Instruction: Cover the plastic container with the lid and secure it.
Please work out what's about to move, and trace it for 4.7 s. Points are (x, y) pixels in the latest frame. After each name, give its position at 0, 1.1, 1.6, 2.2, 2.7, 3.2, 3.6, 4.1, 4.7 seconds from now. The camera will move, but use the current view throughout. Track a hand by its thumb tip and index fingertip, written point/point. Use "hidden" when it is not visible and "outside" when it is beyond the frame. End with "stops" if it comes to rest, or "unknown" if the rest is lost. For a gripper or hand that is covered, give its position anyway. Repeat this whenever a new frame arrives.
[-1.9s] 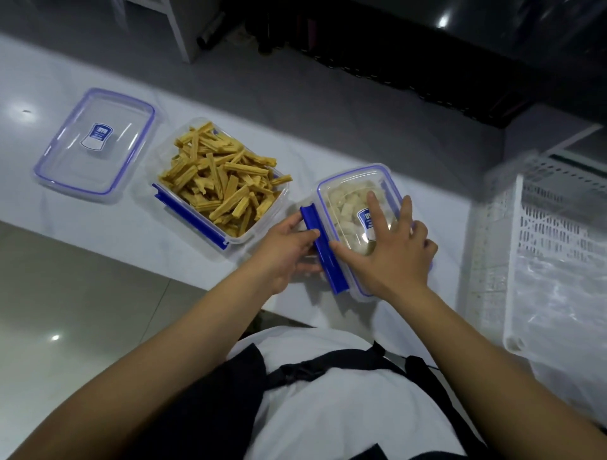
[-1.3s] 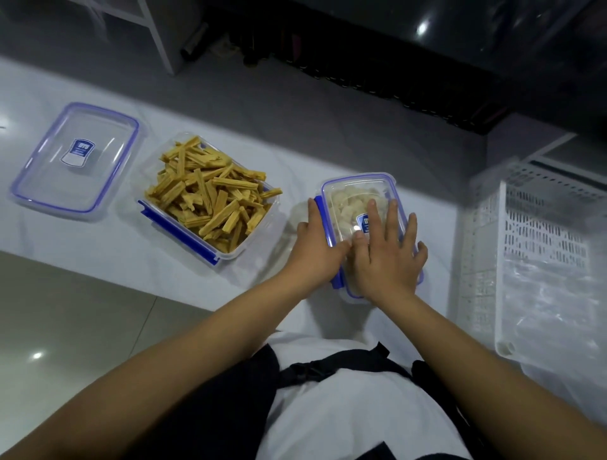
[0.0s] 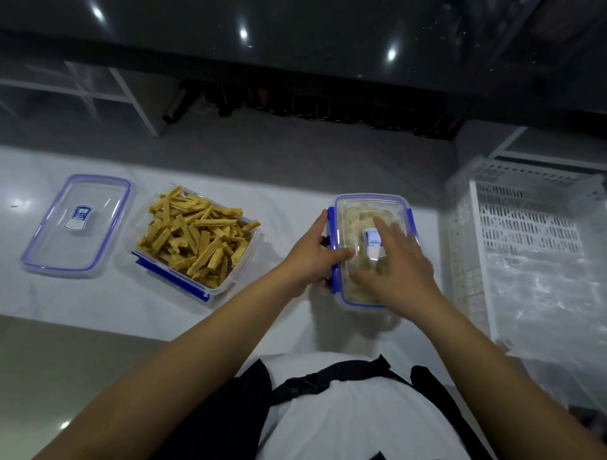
plastic container of white food balls: (374, 252) (355, 255) stops
plastic container of yellow food sticks: (196, 242) (196, 242) (196, 242) (196, 242) (196, 242) (196, 242) (187, 244) (188, 262) (190, 261)
clear lid with blue rim: (78, 224) (78, 224) (76, 213) (86, 226) (93, 254) (190, 222) (181, 227) (171, 270) (145, 257)
left hand: (353, 248)/(340, 209) (115, 255)/(51, 224) (106, 249)/(69, 193) (68, 271)/(74, 174) (75, 247)/(108, 197) (92, 232)/(73, 203) (142, 280)/(144, 258) (131, 261)/(139, 248) (136, 271)/(142, 242)
right hand: (351, 262)/(376, 218) (171, 297)/(185, 245) (132, 281)/(156, 239) (131, 226)/(135, 209) (69, 266)/(149, 195) (162, 260)/(204, 173) (156, 264)/(189, 191) (130, 292)/(194, 229) (108, 281)/(162, 216)

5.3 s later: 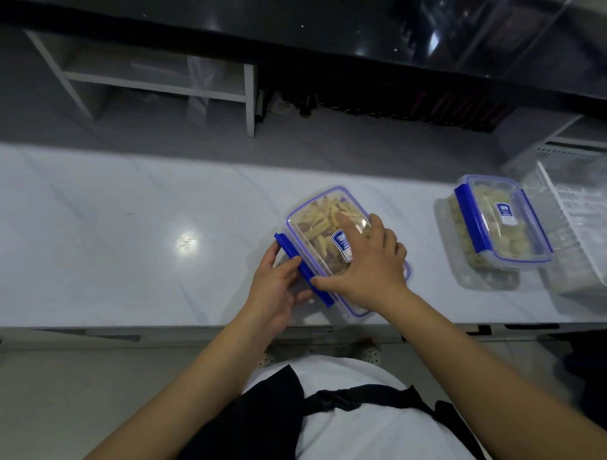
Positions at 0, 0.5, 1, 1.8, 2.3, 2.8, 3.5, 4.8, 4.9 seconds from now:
clear lid with blue rim: (345, 249) (393, 255) (370, 260) (346, 243) (346, 240) (341, 250) (342, 251) stops
left hand: (300, 259)/(291, 235) (298, 258)/(290, 236) (300, 255)/(292, 233) (294, 252)/(291, 232) (295, 242)/(290, 223) (319, 245)/(300, 211) (317, 248)/(298, 215) (320, 278)/(302, 237) (320, 278)/(303, 237)
right hand: (310, 277)/(341, 213) (365, 280)/(382, 207) (335, 287)/(352, 223) (318, 257)/(341, 216) (313, 246)/(340, 209) (339, 271)/(349, 229) (366, 253)/(370, 245) (372, 269)/(375, 261) (371, 269)/(375, 260)

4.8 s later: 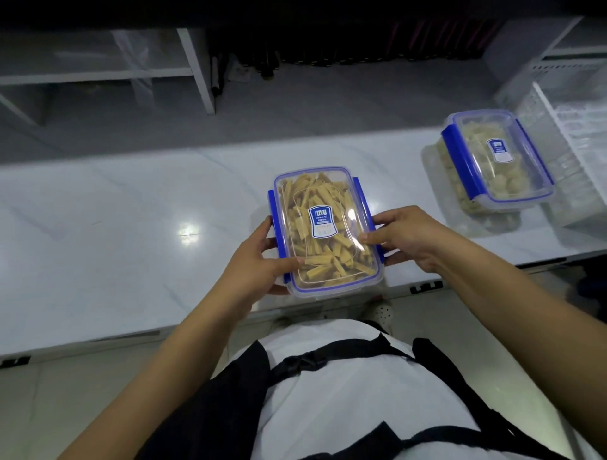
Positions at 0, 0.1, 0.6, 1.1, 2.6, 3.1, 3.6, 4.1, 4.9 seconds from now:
plastic container of yellow food sticks: (324, 231) (325, 232) (326, 231) (328, 227) (333, 216) stops
clear lid with blue rim: (323, 228) (324, 228) (325, 227) (332, 224) (322, 210) (346, 200) (338, 214) (336, 214) (333, 211)
left hand: (303, 256)/(279, 215) (304, 256)/(281, 215) (299, 244)/(283, 212) (285, 251)/(288, 233) (305, 253)/(303, 230) (305, 251)/(300, 228) (299, 250)/(297, 225) (294, 238)/(290, 219) (305, 212)/(292, 193)
right hand: (358, 237)/(361, 227) (356, 236)/(361, 226) (357, 238)/(364, 223) (288, 267)/(333, 197) (294, 253)/(303, 186) (313, 240)/(335, 174) (305, 252)/(320, 190) (310, 237)/(321, 193) (358, 210)/(363, 200)

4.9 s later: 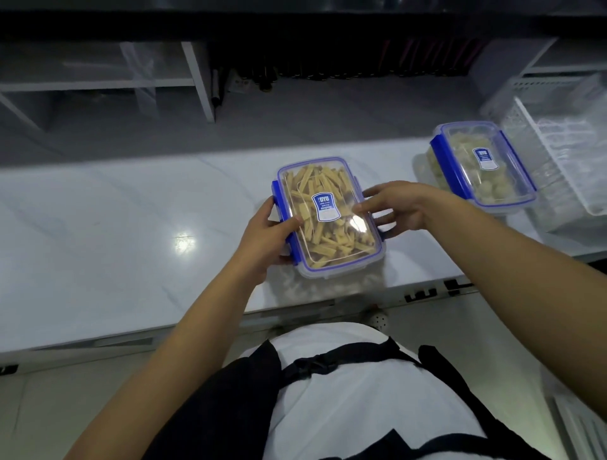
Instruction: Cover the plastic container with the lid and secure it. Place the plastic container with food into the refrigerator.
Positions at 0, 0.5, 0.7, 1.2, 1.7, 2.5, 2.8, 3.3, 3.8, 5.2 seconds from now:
plastic container of yellow food sticks: (328, 218) (327, 219) (327, 217) (356, 214) outside outside outside outside outside hidden
clear lid with blue rim: (327, 213) (327, 214) (327, 213) (356, 209) outside outside outside outside outside hidden
left hand: (301, 214)/(288, 196) (301, 213)/(285, 196) (303, 219)/(283, 198) (325, 232)/(318, 216) (584, 321)/(555, 261) outside outside outside outside unknown
right hand: (352, 213)/(356, 204) (351, 203)/(358, 198) (353, 207)/(365, 188) (396, 213)/(388, 216) outside outside outside outside outside outside

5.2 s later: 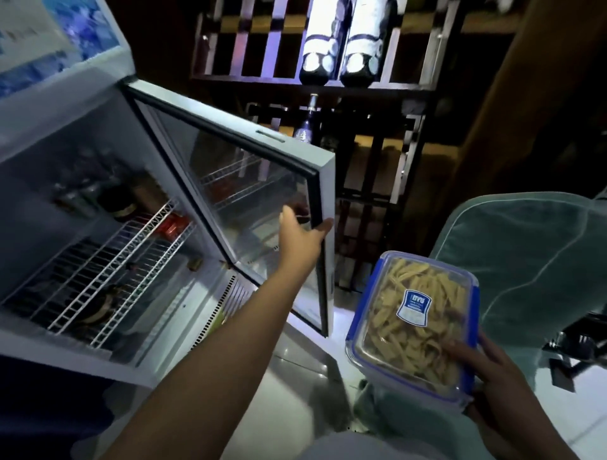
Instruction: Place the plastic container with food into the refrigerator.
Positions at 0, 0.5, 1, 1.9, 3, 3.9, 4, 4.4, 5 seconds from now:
plastic container of yellow food sticks: (415, 327) (448, 313) (345, 287) (110, 259) (96, 233) stops
clear lid with blue rim: (415, 319) (451, 302) (343, 279) (98, 254) (89, 227) stops
glass refrigerator door: (242, 199) (251, 188) stops
left hand: (328, 222)/(306, 214) (358, 178)/(328, 169) (315, 306)/(314, 286) (90, 283)/(93, 278) (120, 263)/(86, 237) (126, 283)/(85, 282) (118, 301)/(73, 307) outside unknown
right hand: (444, 348)/(445, 311) (482, 333)/(477, 303) (376, 291)/(375, 264) (125, 271)/(109, 241) (134, 240)/(114, 224) (127, 272)/(104, 257) (119, 290)/(95, 277) outside unknown

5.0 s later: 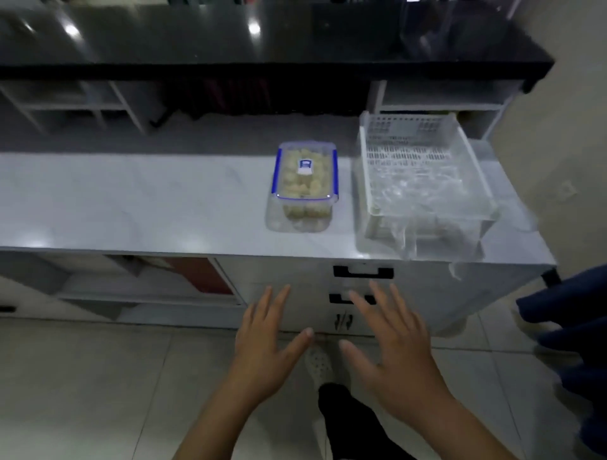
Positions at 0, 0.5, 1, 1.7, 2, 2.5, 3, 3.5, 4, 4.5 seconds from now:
plastic container of white food balls: (305, 178) (305, 178) (295, 183) (274, 270) (330, 349) outside outside outside outside outside
left hand: (311, 330)/(288, 284) (280, 184)/(256, 161) (277, 183)/(274, 165) (241, 246)/(270, 238) (293, 302)/(331, 293) outside outside outside outside outside
right hand: (343, 341)/(352, 292) (295, 198)/(298, 175) (281, 200)/(287, 176) (300, 280)/(295, 282) (366, 396)/(357, 380) outside outside unknown

